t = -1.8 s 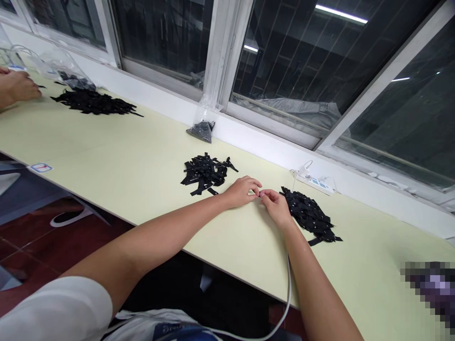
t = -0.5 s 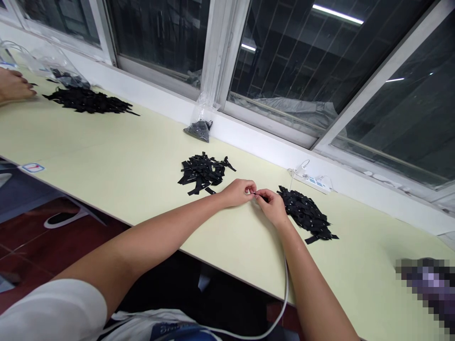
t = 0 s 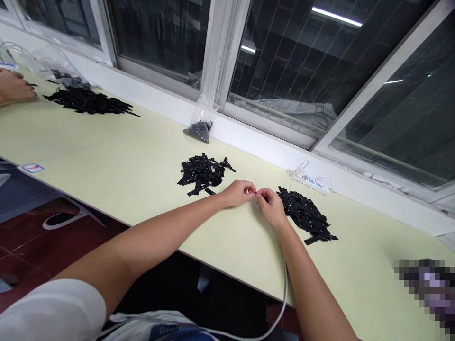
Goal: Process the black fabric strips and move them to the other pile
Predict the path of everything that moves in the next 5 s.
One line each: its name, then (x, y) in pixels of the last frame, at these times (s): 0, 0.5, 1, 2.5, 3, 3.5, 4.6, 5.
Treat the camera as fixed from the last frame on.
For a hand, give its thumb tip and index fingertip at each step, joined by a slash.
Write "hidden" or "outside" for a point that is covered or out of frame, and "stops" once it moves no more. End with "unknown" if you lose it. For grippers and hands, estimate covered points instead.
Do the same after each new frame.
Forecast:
black fabric strip: (255, 193) (257, 192) (257, 191) (250, 182) (260, 201) (259, 201) (254, 200) (254, 200)
left hand: (255, 195)/(256, 196) (257, 194)/(256, 194) (258, 193)/(256, 192) (251, 183)/(251, 183) (257, 203)/(259, 205) (255, 194)/(257, 196) (251, 194)/(253, 194) (251, 193)/(254, 192)
right hand: (257, 194)/(256, 195) (258, 194)/(259, 194) (258, 193)/(258, 194) (252, 204)/(250, 205) (264, 189)/(268, 190) (258, 191)/(262, 192) (254, 194)/(261, 192) (254, 194)/(260, 192)

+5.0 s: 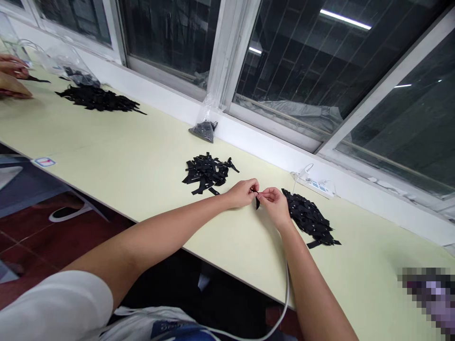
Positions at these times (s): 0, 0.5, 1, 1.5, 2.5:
black fabric strip: (257, 201) (261, 191) (266, 193) stops
right hand: (258, 195)/(264, 194) (263, 194)/(266, 192) (266, 193)/(266, 192) stops

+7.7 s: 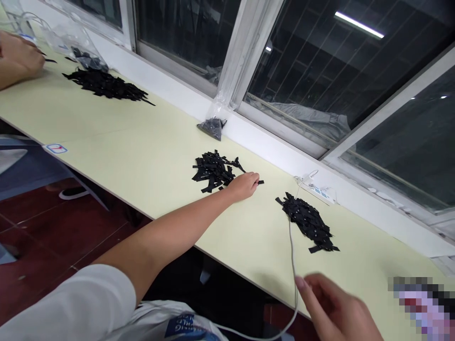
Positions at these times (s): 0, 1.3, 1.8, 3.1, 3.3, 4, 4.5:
black fabric strip: (259, 182) (259, 190) (261, 187) (259, 192) (257, 194) (264, 190) (268, 193)
left hand: (257, 182)/(258, 184) (261, 183)/(262, 184) (260, 181)/(262, 183) (257, 190)/(264, 194) (257, 189)/(264, 193) (263, 188)/(265, 186) (253, 182)/(256, 183)
right hand: (293, 265)/(298, 273) (265, 187)/(269, 184) (263, 187)/(264, 188) (260, 192)/(256, 188) (260, 192)/(256, 187) unknown

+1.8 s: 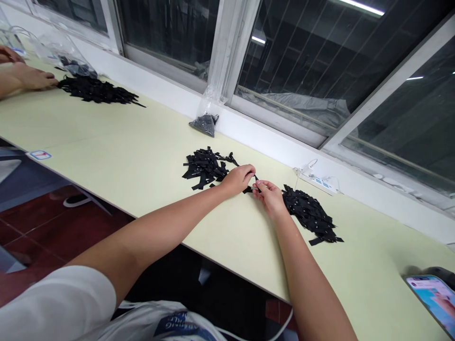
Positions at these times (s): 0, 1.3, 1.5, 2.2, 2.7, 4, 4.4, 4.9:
black fabric strip: (255, 181) (252, 187) (250, 189) (258, 184) (262, 187) (259, 178) (256, 180) (256, 181)
left hand: (253, 175)/(255, 177) (250, 185)/(258, 188) (250, 184)/(258, 187) (256, 182)/(259, 180) (246, 177)/(250, 178) (255, 182)/(257, 184) (255, 183)/(260, 180) (256, 182)/(255, 183)

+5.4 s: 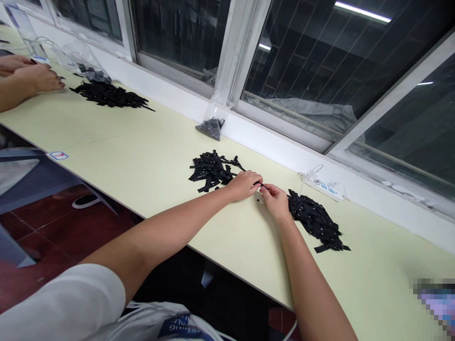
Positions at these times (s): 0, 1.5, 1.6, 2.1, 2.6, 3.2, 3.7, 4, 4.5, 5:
left hand: (259, 185)/(261, 186) (256, 179)/(257, 179) (256, 179)/(257, 180) (256, 180)/(257, 180) (256, 181)/(257, 181) (255, 182)/(256, 182) (262, 195)/(263, 198) (261, 190)/(262, 192) stops
right hand: (261, 187)/(260, 186) (259, 197)/(259, 200) (260, 197)/(259, 199) (263, 200)/(259, 201) (263, 200)/(262, 202) (266, 198)/(262, 197) (266, 188)/(264, 189) (263, 187)/(262, 189) stops

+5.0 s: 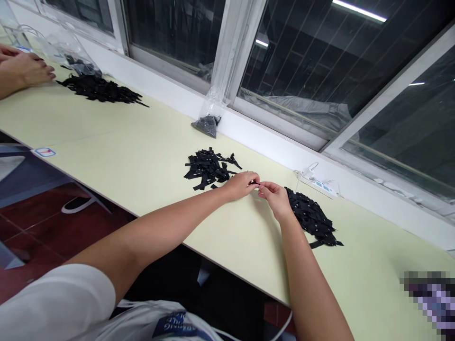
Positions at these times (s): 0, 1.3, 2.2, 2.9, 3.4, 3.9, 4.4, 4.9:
black fabric strip: (255, 183) (256, 183) (267, 184) (267, 183) (259, 186) (266, 181) (259, 184) (276, 183)
left hand: (257, 186)/(258, 186) (258, 185)/(257, 185) (260, 189)/(259, 190) (261, 186)/(260, 182) (261, 181)/(260, 182) (263, 191)/(260, 192) (261, 183)/(260, 176) (262, 191)/(261, 181)
right hand: (259, 186)/(258, 185) (259, 185)/(259, 184) (271, 182)/(278, 178) (266, 182)/(274, 177) (259, 184)/(265, 178) (264, 182)/(274, 178) (259, 187)/(270, 177) (281, 182)/(292, 178)

